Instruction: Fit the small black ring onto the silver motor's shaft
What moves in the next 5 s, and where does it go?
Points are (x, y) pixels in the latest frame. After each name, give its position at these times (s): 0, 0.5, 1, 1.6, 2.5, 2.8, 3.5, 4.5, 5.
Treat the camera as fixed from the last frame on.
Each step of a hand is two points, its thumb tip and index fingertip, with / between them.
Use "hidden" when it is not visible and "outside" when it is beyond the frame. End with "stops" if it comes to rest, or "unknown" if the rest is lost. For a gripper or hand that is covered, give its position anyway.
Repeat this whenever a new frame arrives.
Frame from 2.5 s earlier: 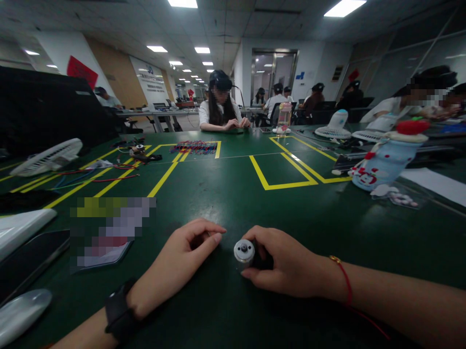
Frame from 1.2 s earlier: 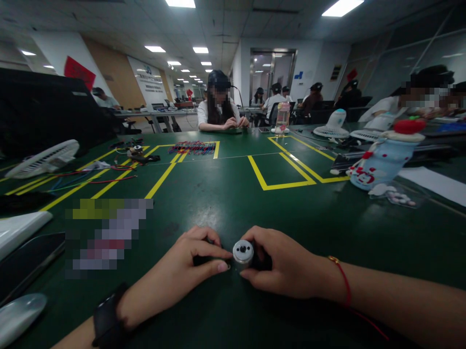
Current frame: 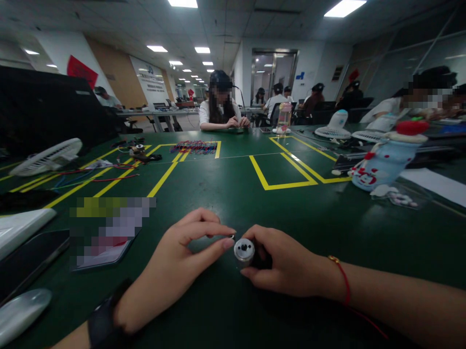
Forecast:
small dark metal ring: (234, 238) (243, 243) (243, 245) (243, 246) (245, 242) (229, 245) (230, 267) (234, 252) (243, 246)
left hand: (228, 240)/(238, 236) (237, 249)/(252, 238) (234, 250)/(252, 240) (214, 228)/(221, 229) (239, 244)/(249, 244) (225, 247)/(235, 246) (210, 229)/(217, 229) (233, 254)/(238, 255) (239, 250)/(249, 245)

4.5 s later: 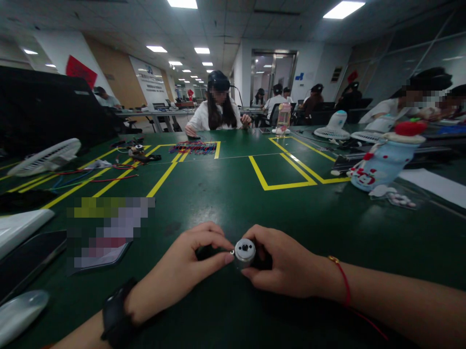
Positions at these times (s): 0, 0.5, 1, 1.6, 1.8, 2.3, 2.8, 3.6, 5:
small dark metal ring: (233, 252) (242, 246) (243, 248) (243, 248) (243, 246) (229, 261) (229, 265) (245, 245) (230, 246)
left hand: (232, 254)/(237, 255) (238, 250)/(248, 245) (200, 212)/(204, 213) (227, 237)/(237, 233) (240, 246)/(250, 248) (228, 263)/(233, 264) (217, 250)/(225, 248) (240, 248)/(250, 249) (224, 246)/(231, 251)

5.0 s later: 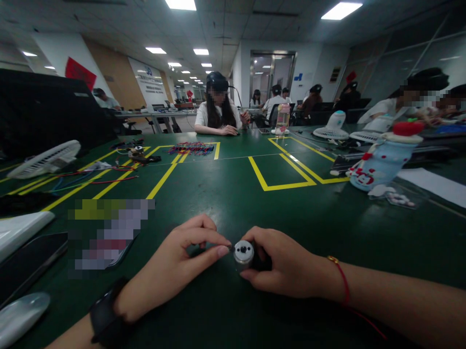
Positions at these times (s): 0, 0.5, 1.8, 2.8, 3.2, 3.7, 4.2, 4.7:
small dark metal ring: (231, 247) (232, 285) (232, 285) (245, 246) (244, 248) (244, 248) (244, 248) (237, 243)
left hand: (225, 247)/(232, 252) (224, 291)/(234, 268) (219, 268)/(224, 258) (242, 249)/(250, 246) (240, 250)/(250, 240) (222, 239)/(227, 243) (226, 238)/(235, 234) (231, 244)/(240, 245)

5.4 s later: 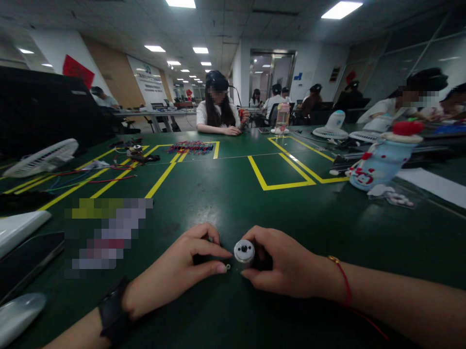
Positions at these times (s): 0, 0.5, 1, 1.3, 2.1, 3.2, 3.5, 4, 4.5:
small dark metal ring: (228, 267) (228, 267) (228, 267) (230, 256) (242, 249) (242, 249) (243, 244) (231, 263) (229, 264)
left hand: (226, 265)/(235, 261) (213, 234)/(223, 233) (220, 267)/(227, 259) (228, 258)/(232, 261) (223, 237)/(229, 239) (233, 251)/(240, 238) (239, 246)/(245, 245) (229, 266)/(235, 266) (226, 267)/(234, 260)

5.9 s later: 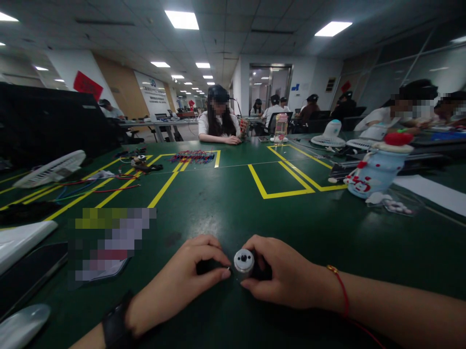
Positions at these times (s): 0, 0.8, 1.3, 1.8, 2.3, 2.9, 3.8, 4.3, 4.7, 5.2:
small dark metal ring: (230, 269) (246, 254) (245, 256) (243, 257) (243, 257) (244, 254) (229, 274) (229, 274) (233, 273) (244, 254)
left hand: (228, 269)/(232, 270) (241, 255)/(251, 255) (234, 264)/(248, 259) (214, 238)/(222, 238) (220, 246)/(227, 247) (241, 253)/(247, 260) (229, 265)/(235, 263) (205, 233)/(211, 234) (230, 278)/(232, 273) (238, 255)/(249, 254)

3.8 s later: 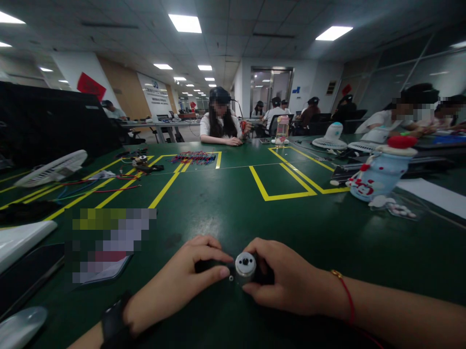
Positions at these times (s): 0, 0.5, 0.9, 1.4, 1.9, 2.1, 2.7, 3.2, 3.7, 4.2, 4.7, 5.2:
small dark metal ring: (231, 278) (231, 278) (234, 278) (245, 258) (244, 261) (244, 261) (244, 261) (246, 257) (230, 271) (230, 278) (230, 278) (234, 259)
left hand: (230, 269)/(236, 267) (206, 236)/(212, 236) (231, 282)/(233, 277) (240, 259)/(251, 258) (231, 258)/(244, 249) (216, 235)/(221, 238) (222, 244)/(224, 247) (243, 258)/(249, 259) (228, 272)/(233, 271) (214, 245)/(223, 244) (216, 261)/(223, 256) (231, 262)/(238, 263)

